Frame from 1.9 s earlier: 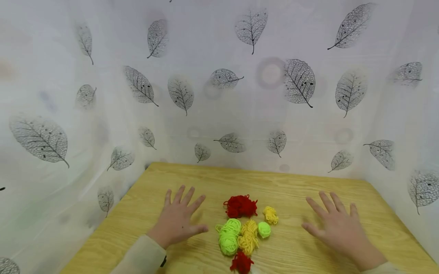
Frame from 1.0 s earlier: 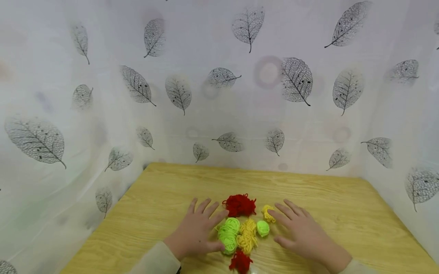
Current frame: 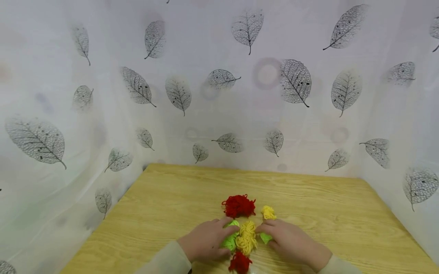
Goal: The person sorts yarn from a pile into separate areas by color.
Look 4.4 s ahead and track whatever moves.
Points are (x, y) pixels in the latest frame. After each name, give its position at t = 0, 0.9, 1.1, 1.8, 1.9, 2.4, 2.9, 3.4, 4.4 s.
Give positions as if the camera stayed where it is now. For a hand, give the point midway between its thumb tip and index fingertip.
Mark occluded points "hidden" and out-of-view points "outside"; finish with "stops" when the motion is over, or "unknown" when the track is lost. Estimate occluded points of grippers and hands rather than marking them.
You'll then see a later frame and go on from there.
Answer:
large green yarn ball: (230, 236) (196, 212) (185, 206) (176, 208) stops
small green yarn ball: (266, 236) (266, 237) (266, 237) (266, 237) (266, 237) (260, 225) (219, 205) (194, 201) (195, 205)
left hand: (236, 244) (199, 212) (188, 204) (179, 208) (179, 207) (177, 203) (175, 199) (171, 197) (181, 199)
right hand: (260, 238) (260, 239) (260, 239) (260, 239) (260, 239) (253, 226) (213, 206) (190, 201) (197, 195)

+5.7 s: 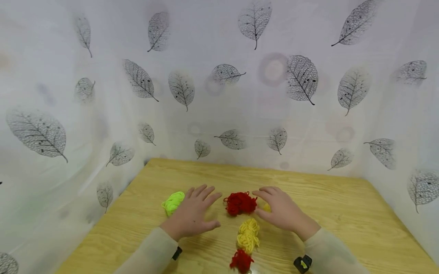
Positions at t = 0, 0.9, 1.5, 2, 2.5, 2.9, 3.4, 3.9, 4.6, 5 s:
small yellow yarn ball: (271, 211) (271, 211) (273, 216) (273, 215) (273, 190) (275, 185) stops
large yellow yarn bundle: (248, 234) (248, 234) (253, 236) (254, 234) (253, 233) (254, 234) (253, 233) (257, 231) (266, 190) (266, 189)
left hand: (221, 208) (258, 241) (254, 246) (251, 244) (251, 243) (252, 244) (252, 243) (259, 233) (266, 191) (266, 187)
right hand: (253, 201) (268, 213) (270, 215) (271, 215) (271, 191) (274, 185) (270, 186) (273, 185) (280, 188) unknown

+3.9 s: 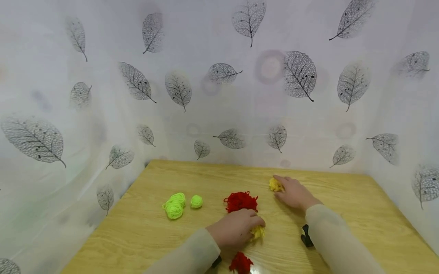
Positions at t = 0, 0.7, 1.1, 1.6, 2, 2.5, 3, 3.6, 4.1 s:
large yellow yarn bundle: (257, 231) (266, 189) (266, 188) (267, 189) (262, 190) stops
small red yarn ball: (241, 263) (241, 263) (241, 263) (241, 263) (241, 263) (241, 263) (241, 263) (250, 268) (264, 253)
large red yarn bundle: (241, 202) (241, 202) (241, 202) (241, 202) (241, 202) (241, 202) (251, 206) (245, 200) (240, 197)
left hand: (260, 233) (267, 190) (266, 186) (270, 188) (266, 190) (256, 200) (250, 209) (248, 213) (247, 213)

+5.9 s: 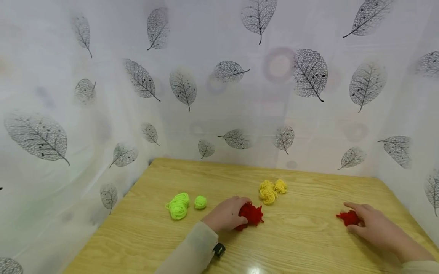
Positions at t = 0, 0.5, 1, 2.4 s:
large red yarn bundle: (250, 215) (269, 218) (303, 224) (331, 221)
left hand: (250, 212) (268, 214) (302, 220) (330, 214)

